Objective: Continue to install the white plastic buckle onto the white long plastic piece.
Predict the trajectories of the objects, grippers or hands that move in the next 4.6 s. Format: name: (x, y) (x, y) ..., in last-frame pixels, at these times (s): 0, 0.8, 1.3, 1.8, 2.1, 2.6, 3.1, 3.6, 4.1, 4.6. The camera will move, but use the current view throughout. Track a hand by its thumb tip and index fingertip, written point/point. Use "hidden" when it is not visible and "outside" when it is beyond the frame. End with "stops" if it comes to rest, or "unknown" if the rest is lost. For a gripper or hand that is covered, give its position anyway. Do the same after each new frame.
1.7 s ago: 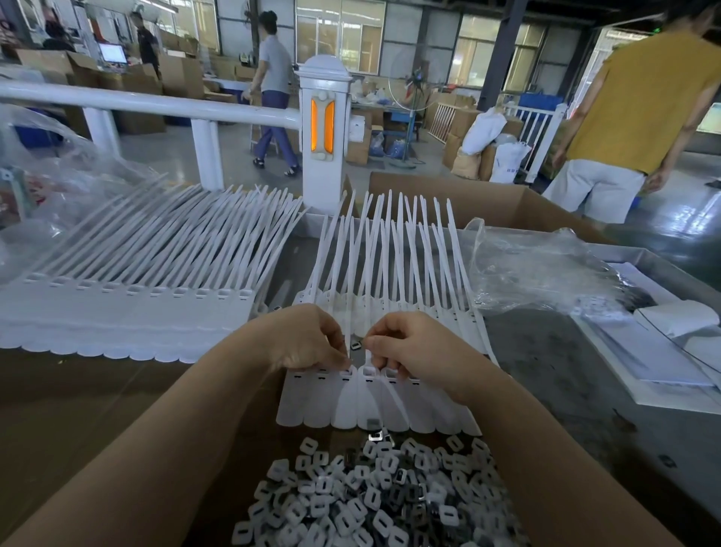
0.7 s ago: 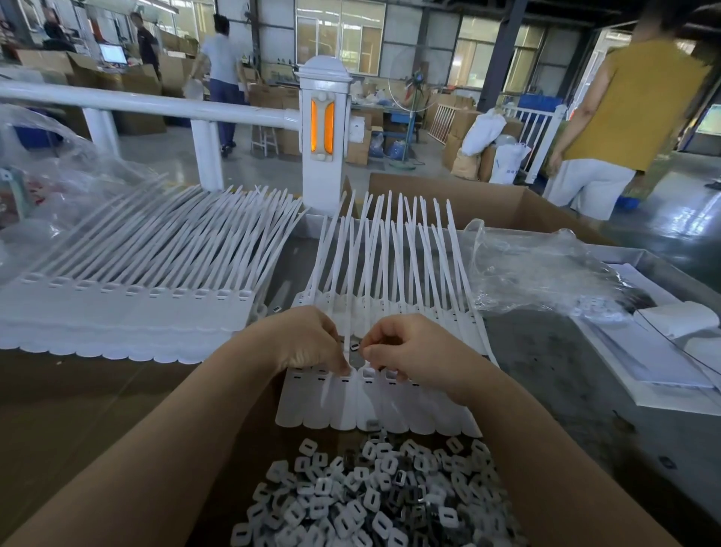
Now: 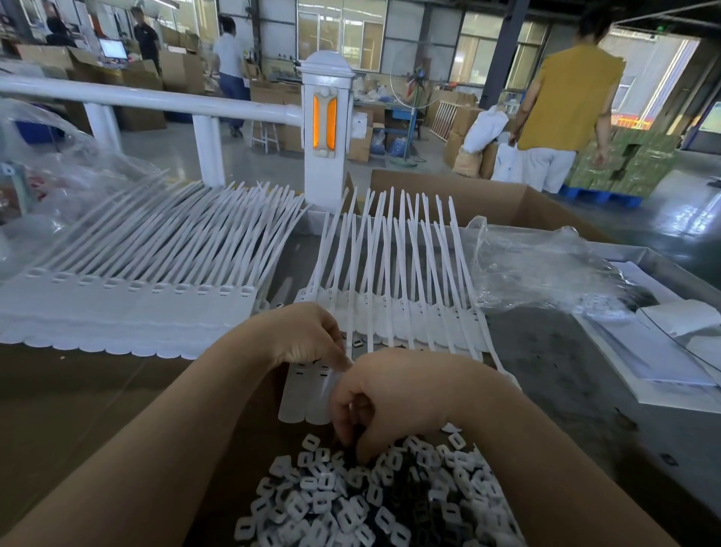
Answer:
strip of long white plastic seal ties: (374, 347) (365, 367) (382, 369) (382, 369) (382, 369) (381, 374) (379, 377) (378, 379) (379, 380) (416, 392)
small metal locking clip: hidden (371, 408) (371, 331) (375, 328) (377, 331) (373, 354) (374, 357) (369, 369) stops
left hand: (350, 366)/(341, 361) (367, 342)/(361, 350) (374, 332)/(374, 345) (371, 325)/(368, 333) (373, 323)/(372, 332) (363, 347)/(365, 345) (375, 353)/(374, 359) (365, 356)/(369, 355) (365, 356)/(371, 353) (395, 422)/(407, 412)
right hand: (349, 456)/(340, 444) (373, 407)/(365, 399) (368, 336)/(371, 331) (376, 317)/(377, 321) (379, 325)/(376, 336) (374, 345)/(378, 361) (374, 349)/(386, 366) (372, 357)/(382, 370) (373, 356)/(368, 356) (383, 340)/(379, 347)

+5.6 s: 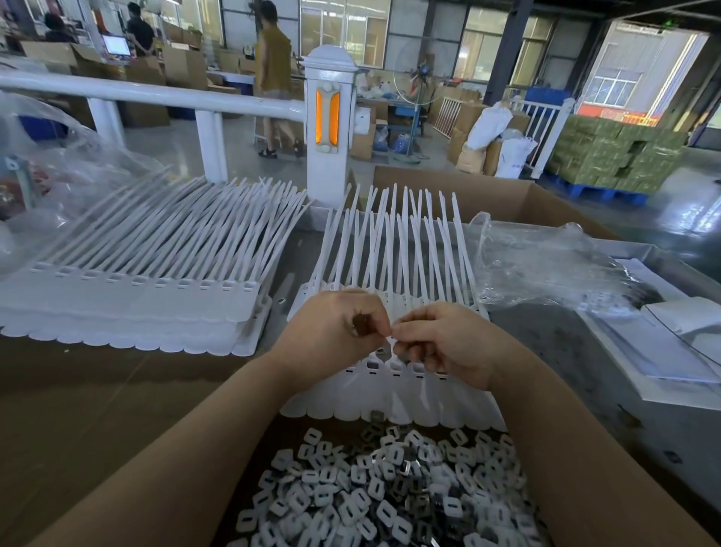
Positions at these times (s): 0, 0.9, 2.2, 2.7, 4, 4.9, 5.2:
strip of long white plastic seal ties: (384, 367) (382, 369) (384, 372) (349, 356) (377, 358) (374, 362) (373, 362)
white plastic buckle: (390, 337) (377, 345) (374, 362) hidden hidden hidden hidden
small metal locking clip: (377, 416) (377, 416) (377, 416) (352, 403) (378, 323) (378, 353) (375, 356)
left hand: (382, 337)/(385, 334) (381, 334)/(376, 342) (383, 369)/(369, 352) (355, 350)/(355, 338) (377, 324)/(376, 330) (366, 346)/(366, 339) (366, 345)/(368, 341)
right hand: (389, 337)/(388, 340) (381, 340)/(378, 343) (378, 344)/(376, 345) (353, 413)/(354, 387) (381, 322)/(379, 332) (378, 339)/(380, 350) (374, 348)/(378, 353)

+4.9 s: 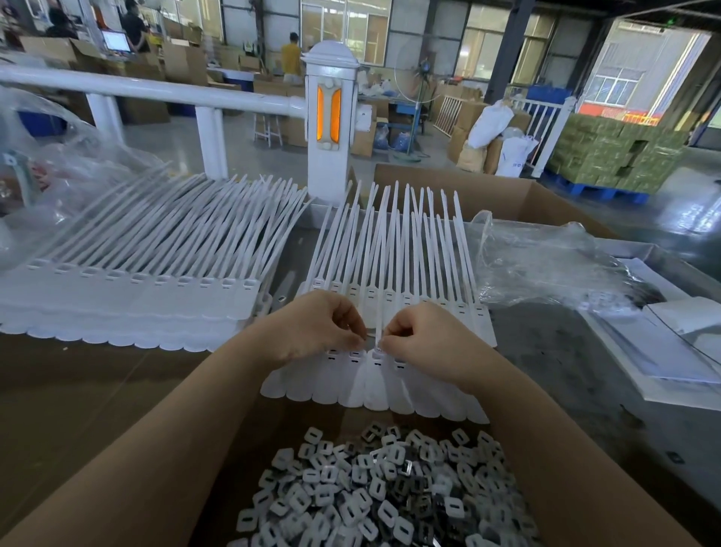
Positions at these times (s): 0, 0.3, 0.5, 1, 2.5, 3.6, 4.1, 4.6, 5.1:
strip of long white plastic seal ties: (375, 361) (374, 361) (375, 362) (359, 354) (373, 382) (382, 362) (383, 362) (384, 362) (383, 336)
small metal locking clip: hidden hidden hidden (365, 422) (366, 343) (390, 335) (398, 358) stops
left hand: (367, 345)/(367, 338) (366, 344)/(369, 340) (367, 343)/(369, 340) (366, 339)/(367, 339) (371, 354)/(372, 362) (375, 343)/(374, 322) (370, 350)/(372, 340) (371, 351)/(373, 342) (369, 333)/(369, 330)
right hand: (379, 338)/(380, 349) (375, 347)/(379, 352) (375, 343)/(379, 345) (364, 419)/(360, 408) (362, 362)/(366, 353) (388, 331)/(389, 340) (396, 353)/(402, 361) (397, 354)/(402, 353) (318, 419)/(297, 415)

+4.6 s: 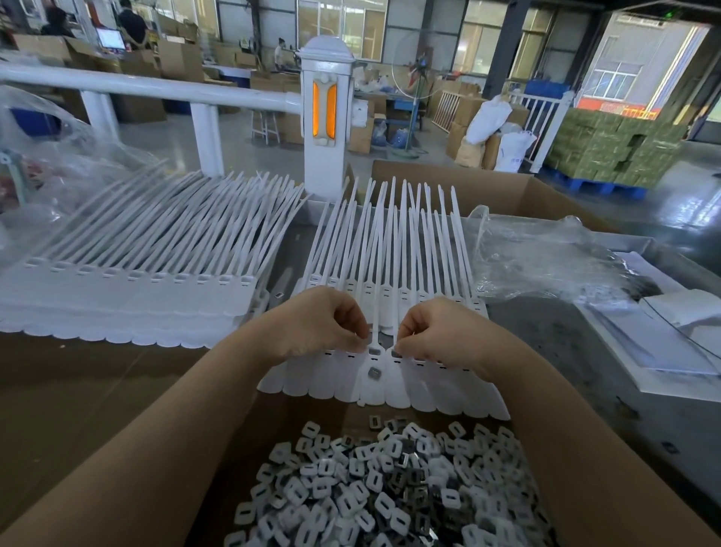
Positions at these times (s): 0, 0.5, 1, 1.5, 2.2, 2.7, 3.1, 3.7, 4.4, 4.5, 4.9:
strip of long white plastic seal ties: (381, 356) (380, 330) (380, 316) (378, 354) (378, 354) (376, 355) (375, 356) (382, 357) (334, 325) (354, 338) (374, 341)
white plastic buckle: (310, 429) (310, 429) (318, 397) (374, 314) (374, 324) (374, 348) (374, 350) (373, 353) hidden hidden hidden
left hand: (368, 346)/(370, 336) (366, 328)/(366, 325) (362, 325)/(366, 322) (371, 311)/(373, 313) (368, 322)/(371, 315) (366, 337)/(367, 329) (370, 336)/(371, 334) (382, 343)/(371, 337) (433, 379)/(442, 378) (453, 410)/(468, 410) (455, 416)/(472, 419)
right hand: (394, 349)/(399, 347) (315, 413)/(294, 409) (322, 394)/(323, 387) (373, 314)/(374, 318) (372, 319)/(374, 324) (375, 338)/(384, 350) (373, 341)/(378, 351) (381, 323)/(380, 328) (401, 306)/(397, 317) stops

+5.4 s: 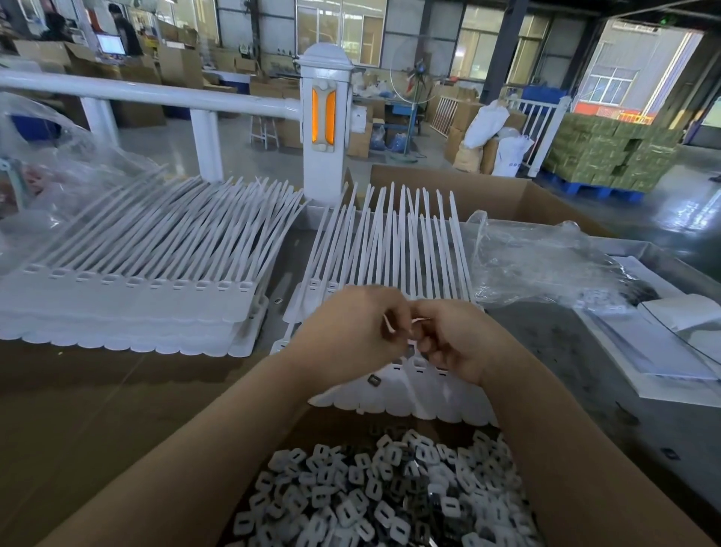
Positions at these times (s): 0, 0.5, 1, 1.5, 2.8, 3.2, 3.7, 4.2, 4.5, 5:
strip of long white plastic seal ties: (389, 372) (385, 363) (386, 364) (385, 363) (367, 364) (357, 362) (384, 362) (384, 362) (384, 362) (386, 354)
small metal locking clip: (374, 380) (374, 380) (374, 380) (374, 380) (373, 380) (365, 387) (386, 316) (382, 307) (384, 312) (408, 345)
white plastic buckle: (408, 327) (396, 325) (391, 324) (396, 358) hidden hidden hidden hidden hidden hidden
left hand: (404, 336)/(409, 334) (392, 324)/(394, 321) (388, 335)/(386, 311) (376, 339)/(376, 334) (373, 337)/(376, 336) (368, 337)/(375, 335) (382, 304)/(383, 330) (381, 299)/(379, 315) (383, 305)/(381, 318) (380, 330)/(376, 315)
right hand: (402, 311)/(393, 324) (391, 322)/(391, 325) (394, 330)/(393, 333) (395, 352)/(404, 358) (371, 371)/(373, 362) (365, 386)/(366, 383) (385, 322)/(390, 317) (387, 304)/(385, 302) (386, 304)/(385, 309) (409, 339)/(406, 342)

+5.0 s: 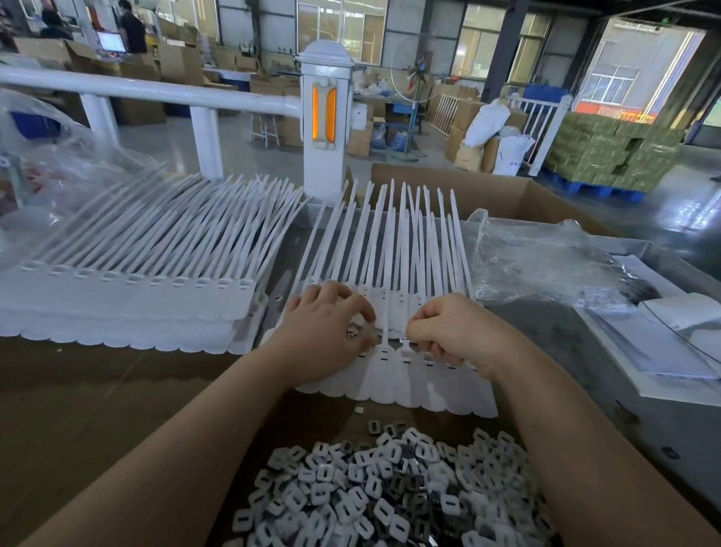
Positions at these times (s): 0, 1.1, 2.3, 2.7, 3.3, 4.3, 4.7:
strip of long white plastic seal ties: (385, 353) (374, 351) (372, 350) (373, 330) (373, 343) (379, 351) (380, 351)
small metal locking clip: (408, 344) (394, 348) (392, 349) hidden hidden hidden hidden
white plastic buckle: hidden hidden (319, 451) (319, 451) (315, 461) (385, 342) (392, 349)
left hand: (379, 329)/(376, 314) (363, 322)/(362, 308) (363, 323)/(363, 308) (365, 324)/(363, 308) (363, 325)/(361, 311) (366, 332)/(380, 332) (363, 333)/(380, 334)
right hand: (409, 337)/(406, 340) (392, 347)/(400, 351) (395, 346)/(389, 343) (324, 435)/(306, 428) (313, 455)/(307, 443) (395, 351)/(388, 348) (401, 348)/(400, 352)

